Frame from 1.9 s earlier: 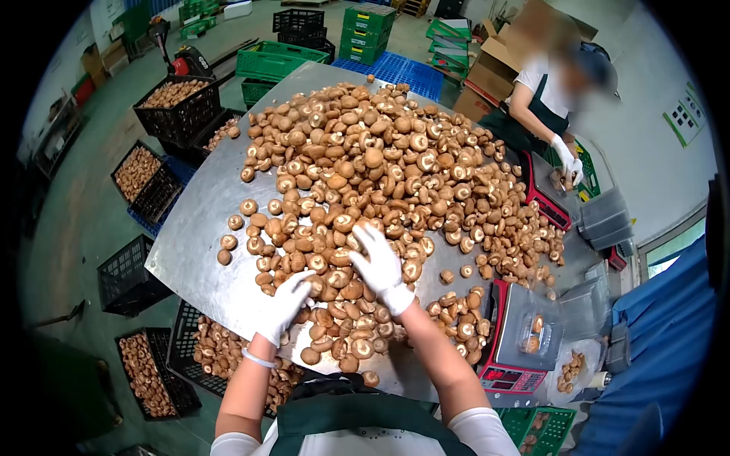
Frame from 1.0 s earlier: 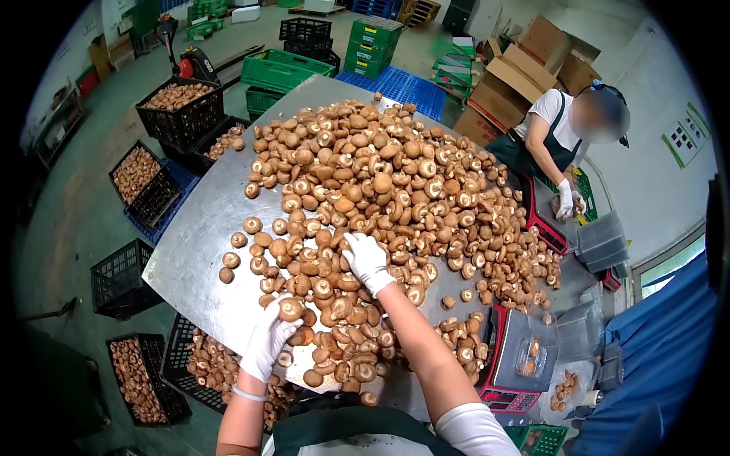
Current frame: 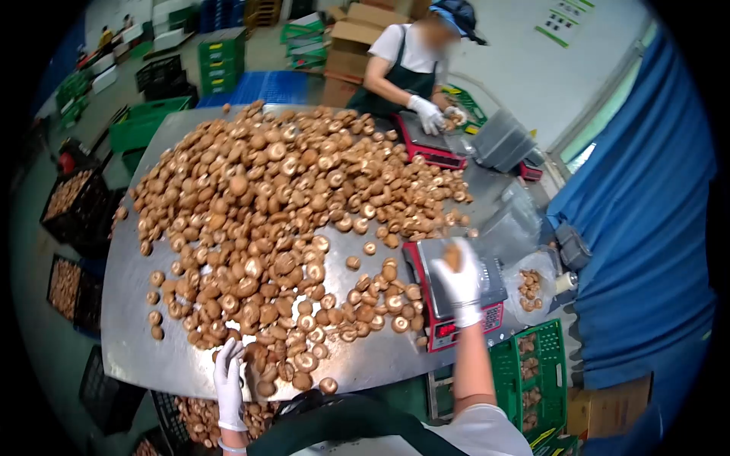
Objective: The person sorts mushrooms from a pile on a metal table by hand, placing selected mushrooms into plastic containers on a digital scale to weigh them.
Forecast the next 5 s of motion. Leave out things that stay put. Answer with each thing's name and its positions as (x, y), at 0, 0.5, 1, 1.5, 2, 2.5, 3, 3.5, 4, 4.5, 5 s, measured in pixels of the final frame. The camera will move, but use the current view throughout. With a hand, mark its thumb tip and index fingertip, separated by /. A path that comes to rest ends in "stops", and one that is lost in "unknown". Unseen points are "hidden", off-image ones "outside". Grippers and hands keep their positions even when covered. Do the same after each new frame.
pair of brown mushrooms: (453, 258) (488, 273) stops
brown shiitake mushroom: hidden hidden (272, 316) (285, 302) (264, 320) hidden hidden hidden hidden hidden hidden
large brown mushroom: hidden hidden hidden hidden hidden hidden hidden (231, 320) (208, 363) (195, 357) (187, 342)
left hand: (236, 358)/(233, 340) (268, 384)/(276, 365) (224, 399)/(212, 388) (233, 324)/(227, 306) (221, 406)/(206, 393) (267, 413)/(248, 395) (235, 331)/(215, 308) (218, 371)/(203, 360) (210, 372)/(200, 355) (184, 362)/(186, 343) (199, 352)/(165, 333)
right hand: (434, 264)/(452, 243) (350, 331)/(341, 315) (273, 321)/(264, 307) (291, 297)/(278, 291) (263, 329)/(261, 311) (246, 339)/(240, 318) (243, 314)/(225, 300) (236, 325)/(240, 312) (212, 355)/(199, 329) (252, 306)/(241, 299) (236, 348)/(216, 330)

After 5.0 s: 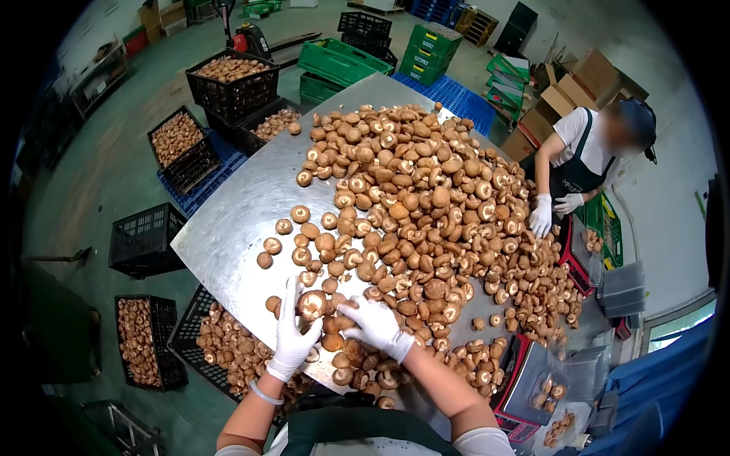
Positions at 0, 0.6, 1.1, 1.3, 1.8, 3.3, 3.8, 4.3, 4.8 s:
large brown mushroom: (311, 304) (319, 338) (325, 329) (332, 325) hidden hidden hidden hidden hidden
handful of brown mushrooms: hidden hidden hidden hidden hidden hidden hidden (321, 313) (272, 326)
left hand: (316, 320)/(294, 281) (305, 334)/(318, 320) (321, 307)/(333, 315) (335, 304)/(347, 306) (323, 250)/(322, 234) (315, 351)/(317, 334) (311, 340)/(313, 328) (325, 326)/(325, 300) (270, 326)/(274, 302)
right hand: (345, 333)/(338, 306) (327, 340)/(325, 308) (423, 208)/(436, 181) (414, 246)/(419, 223) (386, 227)/(395, 196) (434, 329)/(448, 307) (390, 300)/(396, 292) (381, 305)/(382, 293) (341, 298)/(335, 276)

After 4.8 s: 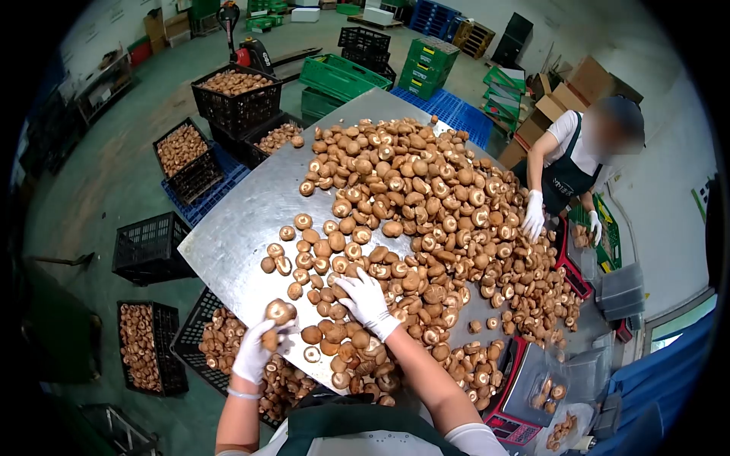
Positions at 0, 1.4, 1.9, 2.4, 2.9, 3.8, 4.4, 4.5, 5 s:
handful of brown mushrooms: (275, 324) (293, 313) (310, 328) (309, 323) (293, 349) (299, 366) (270, 372) (258, 366) (303, 377)
left hand: (273, 323)/(278, 302) (295, 292)/(299, 282) (307, 312)/(315, 309) (302, 307)/(310, 305) (287, 333)/(298, 326) (295, 354)/(304, 344) (261, 361)/(274, 349) (249, 353)/(262, 345) (296, 367)/(307, 354)
right hand: (341, 300)/(336, 279) (335, 244)/(336, 237) (475, 289)/(476, 286) (400, 270)/(388, 264) (464, 378)/(490, 351) (365, 371)/(382, 327) (316, 390)/(313, 349) (312, 376)/(305, 342) (380, 325)/(380, 305)

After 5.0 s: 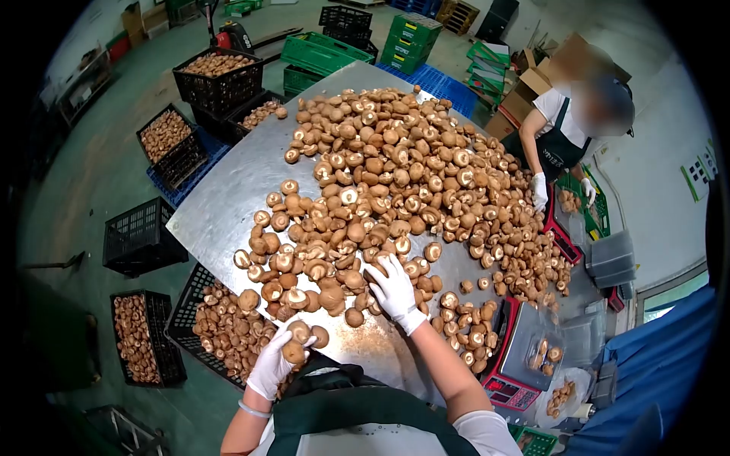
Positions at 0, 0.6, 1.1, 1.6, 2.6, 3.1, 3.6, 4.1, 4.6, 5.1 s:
handful of brown mushrooms: (297, 342) (316, 338) (304, 338) (298, 328) (286, 336) (236, 321) (260, 327) (305, 352) (264, 330) (299, 353)
left hand: (288, 331)/(299, 318) (306, 319)/(324, 316) (284, 316)/(316, 319) (281, 307)/(311, 311) (270, 319)/(296, 317) (215, 308)/(241, 296) (241, 306)/(274, 303) (296, 329)/(317, 335) (249, 312)/(276, 313) (288, 328)/(315, 336)
right hand: (371, 284)/(369, 263) (402, 277)/(389, 268) (362, 285)/(369, 261) (318, 279)/(314, 245) (343, 287)/(349, 261) (310, 316)/(308, 286) (348, 272)/(324, 273) (310, 276)/(304, 252) (317, 319)/(312, 307) (312, 331)/(303, 320)

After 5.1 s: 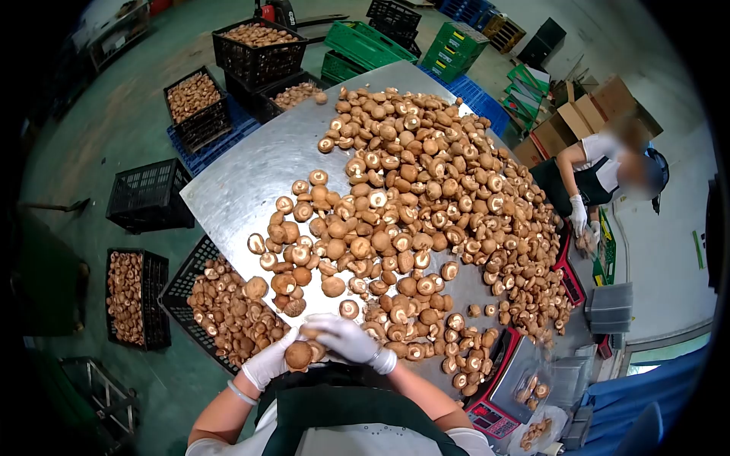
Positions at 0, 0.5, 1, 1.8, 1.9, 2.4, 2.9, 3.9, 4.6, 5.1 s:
handful of brown mushrooms: (303, 353) (288, 336) (257, 317) (306, 332) (319, 338) (496, 378) (536, 398) (531, 391) stops
white-stemmed brown mushroom: hidden hidden hidden (321, 312) (349, 319) (539, 390) (558, 393) hidden hidden hidden
small bunch of brown mushrooms: hidden hidden hidden hidden hidden hidden hidden hidden (431, 300) (448, 313)
left hand: (297, 327)/(321, 338) (280, 317)/(294, 313) (244, 296)/(262, 290) (309, 313)/(326, 312) (333, 317)/(352, 319) (527, 367)/(526, 374) (548, 395)/(553, 387) (369, 355)/(374, 327) (400, 304)/(404, 283) (425, 287)/(428, 278)
right hand: (321, 334)/(313, 321) (336, 288)/(339, 266) (323, 293)/(323, 271) (338, 310)/(327, 289) (346, 334)/(339, 307) (536, 392)/(545, 379) (557, 394)/(564, 385) (411, 323)/(424, 303) (430, 309)/(440, 294) (469, 308)/(451, 301)

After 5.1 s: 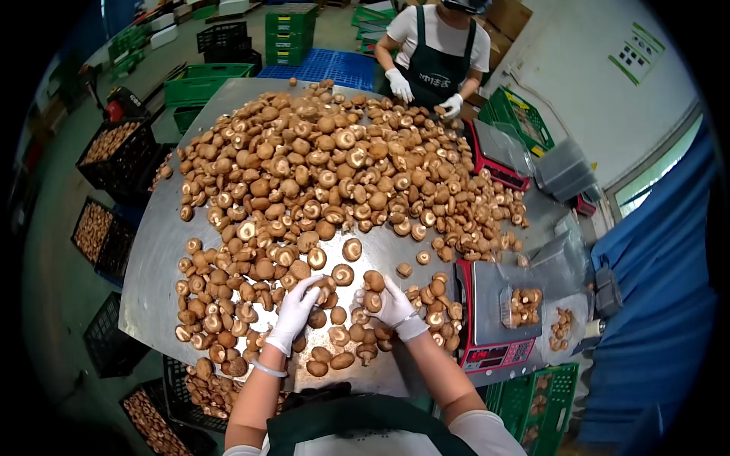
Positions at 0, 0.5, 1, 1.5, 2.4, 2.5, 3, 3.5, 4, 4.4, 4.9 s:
clear plastic clamshell container: (521, 306) (521, 306) (521, 306) (521, 306) (521, 306) (521, 306) (508, 302) (533, 308) (533, 308) (533, 308) (502, 308)
small bunch of brown mushrooms: (373, 291) (350, 314) (478, 310) (525, 308) (498, 307) stops
small brown mushroom: (341, 360) (341, 360) (464, 373) (515, 376) (557, 304) (555, 304) (539, 285) (511, 322) hidden hidden hidden
round brown mushroom: hidden hidden hidden hidden hidden hidden hidden hidden (517, 326) (376, 368) hidden
left hand: (319, 289)/(321, 277) (323, 302)/(343, 295) (502, 298)/(503, 285) (544, 304)/(549, 289) (502, 332)/(498, 318) (506, 332)/(501, 325) (501, 335)/(501, 330) (518, 339)/(517, 334) (523, 334)/(514, 305) (381, 365)/(367, 350) (447, 351)/(433, 338)
right hand: (385, 278)/(363, 281) (364, 313)/(361, 310) (474, 361)/(464, 360) (530, 362)/(521, 363) (560, 285)/(551, 280) (556, 287)/(549, 283) (537, 270)/(531, 263) (518, 326)/(521, 318) (528, 320)/(520, 313) (546, 300)/(520, 304) (540, 265)/(539, 257)

